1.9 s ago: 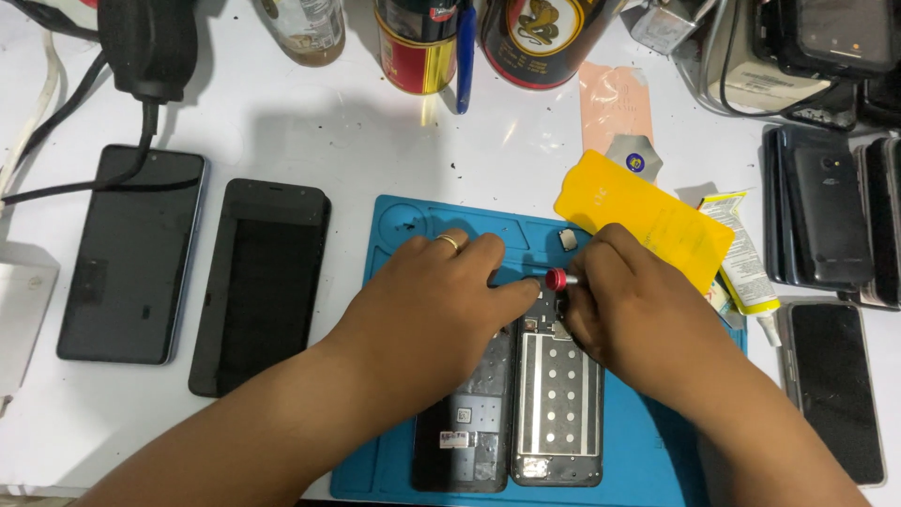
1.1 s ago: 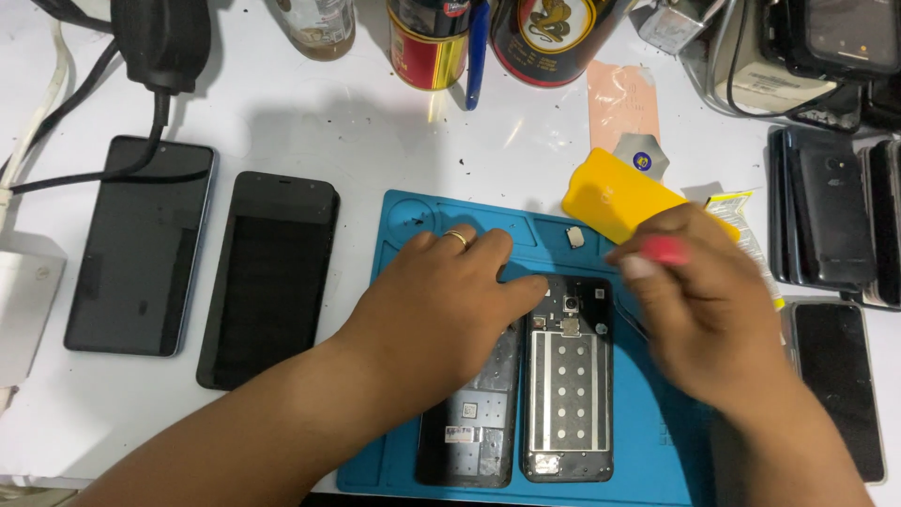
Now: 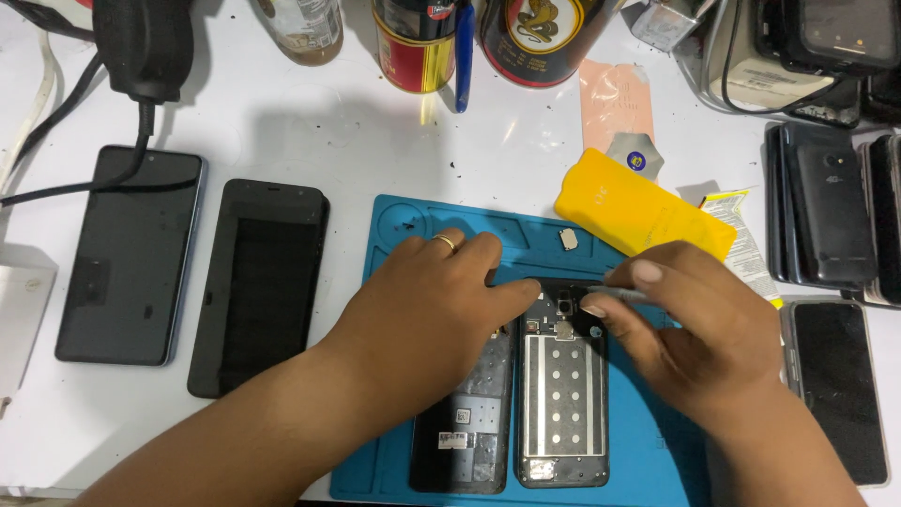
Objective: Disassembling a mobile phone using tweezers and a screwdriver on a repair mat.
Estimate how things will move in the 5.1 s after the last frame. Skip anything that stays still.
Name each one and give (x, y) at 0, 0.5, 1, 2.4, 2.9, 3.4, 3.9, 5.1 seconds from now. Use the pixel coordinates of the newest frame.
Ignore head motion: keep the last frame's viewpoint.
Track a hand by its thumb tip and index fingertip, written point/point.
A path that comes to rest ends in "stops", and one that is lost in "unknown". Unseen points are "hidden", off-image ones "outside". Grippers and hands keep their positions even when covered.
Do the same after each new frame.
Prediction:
red-capped precision screwdriver: (629, 294) (636, 293) (615, 263) (586, 233) (717, 263) (696, 269) (690, 269) (679, 291)
left hand: (500, 314)/(521, 296) (488, 311)/(518, 298) (489, 304)/(517, 299) (487, 306)/(508, 307) (499, 314)/(525, 296) (466, 303)/(523, 297) (467, 303)/(528, 292) (474, 305)/(519, 298)
right hand: (595, 302)/(636, 268) (621, 303)/(643, 266) (617, 286)/(599, 252) (592, 245)/(596, 232) (750, 263)/(682, 233) (666, 277)/(757, 199) (657, 274)/(729, 208) (636, 294)/(668, 258)

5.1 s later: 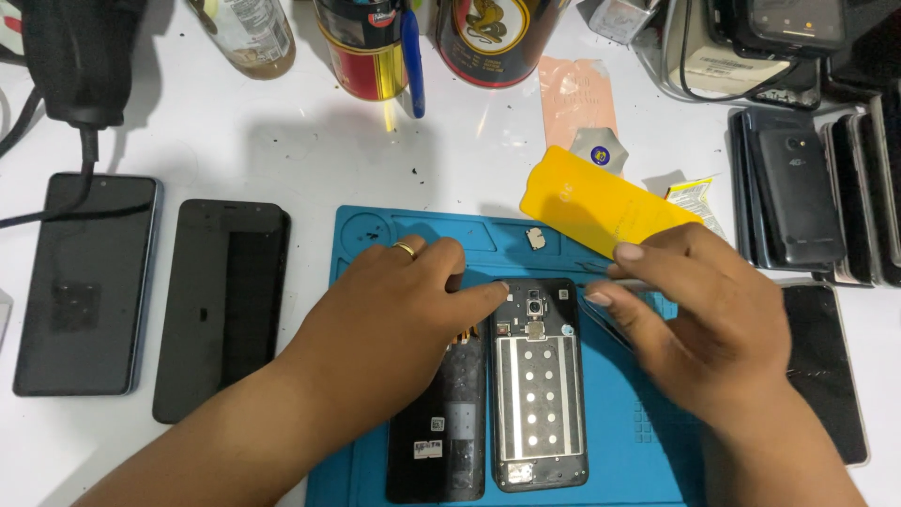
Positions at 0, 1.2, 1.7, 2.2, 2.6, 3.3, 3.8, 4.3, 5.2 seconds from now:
red-capped precision screwdriver: (636, 286) (644, 279) (600, 275) (572, 265) (585, 257) (615, 215) (603, 274) (587, 276) (562, 286)
left hand: (440, 310)/(485, 301) (439, 309)/(494, 295) (440, 310)/(493, 297) (434, 313)/(487, 299) (436, 312)/(489, 299) (445, 313)/(487, 302) (435, 311)/(473, 305) (442, 306)/(468, 307) (429, 311)/(460, 311)
right hand: (596, 290)/(622, 253) (631, 294)/(660, 217) (579, 295)/(590, 275) (569, 293)/(591, 289) (582, 288)/(595, 272) (595, 220)/(601, 228) (568, 295)/(657, 194) (560, 291)/(609, 218) (547, 302)/(531, 256)

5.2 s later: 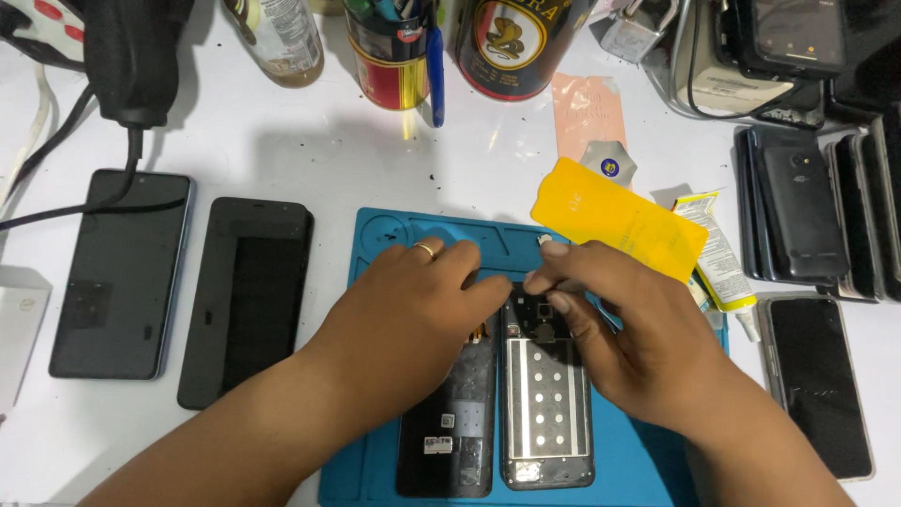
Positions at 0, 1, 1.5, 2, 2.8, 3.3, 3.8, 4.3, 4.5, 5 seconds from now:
red-capped precision screwdriver: (574, 286) (568, 295) (564, 296) (585, 288) (567, 252) (571, 245) (549, 283) (559, 285) (602, 262) (557, 293)
black tweezers: hidden hidden hidden hidden hidden (592, 259) (576, 293) (583, 296) (609, 274) (580, 299)
left hand: (444, 309)/(475, 310) (455, 304)/(478, 311) (451, 306)/(474, 310) (451, 305)/(477, 310) (446, 305)/(474, 311) (461, 305)/(480, 308) (472, 306)/(483, 305) stops
right hand: (559, 301)/(546, 256) (552, 311)/(559, 277) (573, 304)/(563, 268) (582, 303)/(588, 243) (571, 258)/(541, 227) (561, 261)/(573, 247) (537, 294)/(526, 288) (540, 308)/(546, 297) (554, 283)/(582, 278) (537, 298)/(540, 297)

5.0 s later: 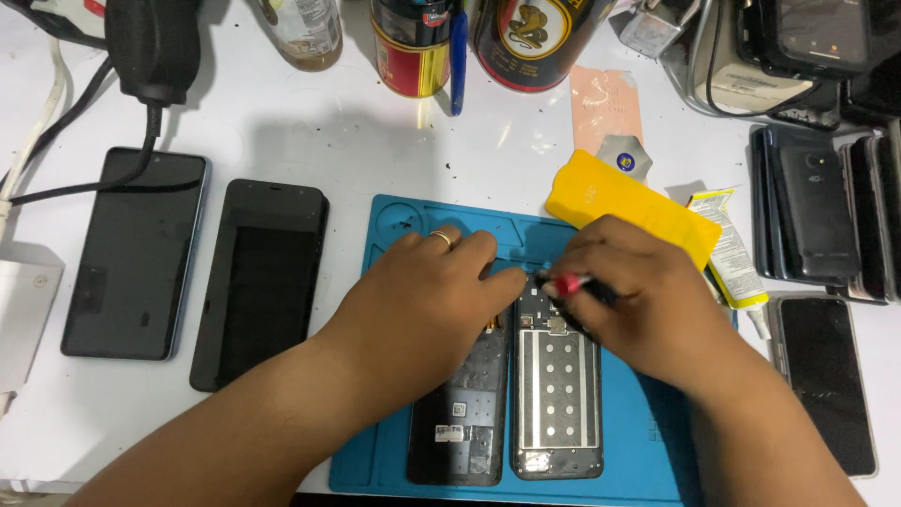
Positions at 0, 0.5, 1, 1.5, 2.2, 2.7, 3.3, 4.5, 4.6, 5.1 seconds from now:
red-capped precision screwdriver: (574, 283) (584, 304) (604, 277) (663, 252) (616, 265) (609, 279) (607, 277) (575, 280) (579, 281) (601, 275)
black tweezers: (597, 290) (589, 288) (607, 270) (636, 336) stops
right hand: (554, 288)/(558, 288) (564, 291)/(553, 273) (575, 271)/(572, 264) (679, 248)/(620, 222) (599, 283)/(637, 217) (584, 291)/(613, 240) (593, 293)/(628, 227) (567, 291)/(579, 255) (581, 287)/(581, 249) (596, 291)/(614, 222)

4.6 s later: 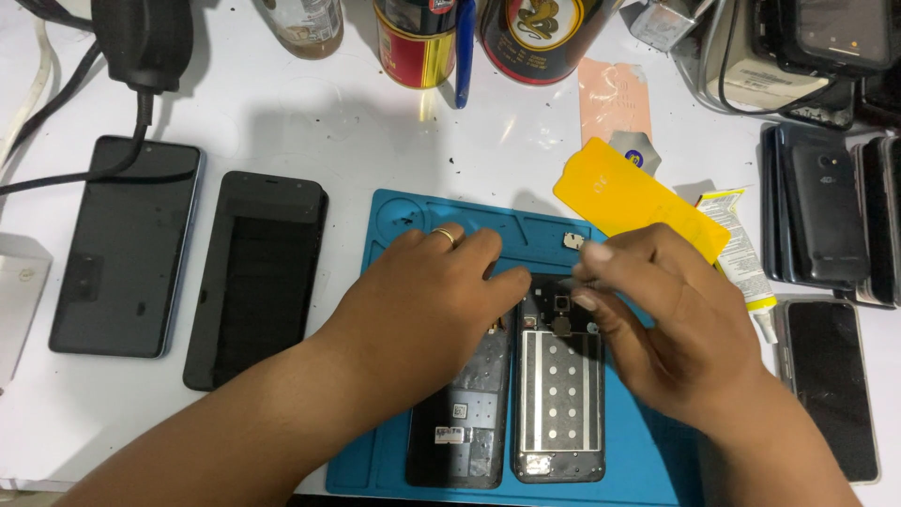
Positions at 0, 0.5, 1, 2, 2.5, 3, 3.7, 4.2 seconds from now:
red-capped precision screwdriver: (588, 284) (612, 280) (679, 232) (597, 264) (578, 296) (589, 293) (597, 239) (685, 265)
black tweezers: (648, 344) (648, 344) (648, 344) (609, 284) (606, 299) (613, 297) (617, 261) (642, 338)
right hand: (589, 290)/(592, 252) (605, 295)/(629, 225) (671, 250)/(775, 143) (565, 283)/(577, 274) (561, 293)/(552, 285) (562, 290)/(559, 276) (584, 251)/(595, 252) (696, 269)/(647, 238)

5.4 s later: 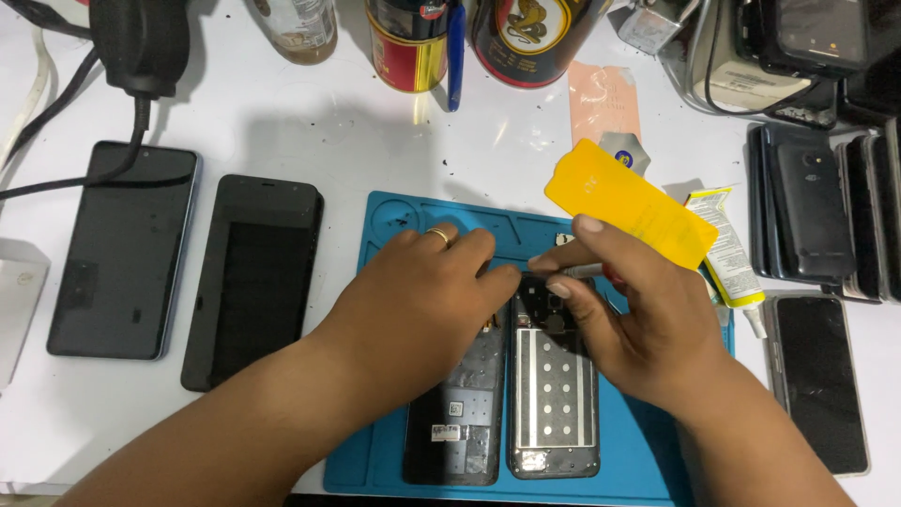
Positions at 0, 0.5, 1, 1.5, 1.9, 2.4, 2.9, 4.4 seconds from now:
red-capped precision screwdriver: (580, 270) (576, 268) (576, 269) (560, 284) (574, 279) (572, 281) (577, 282) (596, 243)
right hand: (564, 289)/(581, 225) (550, 281)/(564, 235) (565, 284)/(560, 234) (542, 308)/(556, 261) (551, 287)/(566, 253) (568, 294)/(570, 248) (575, 301)/(579, 242) (581, 251)/(573, 232)

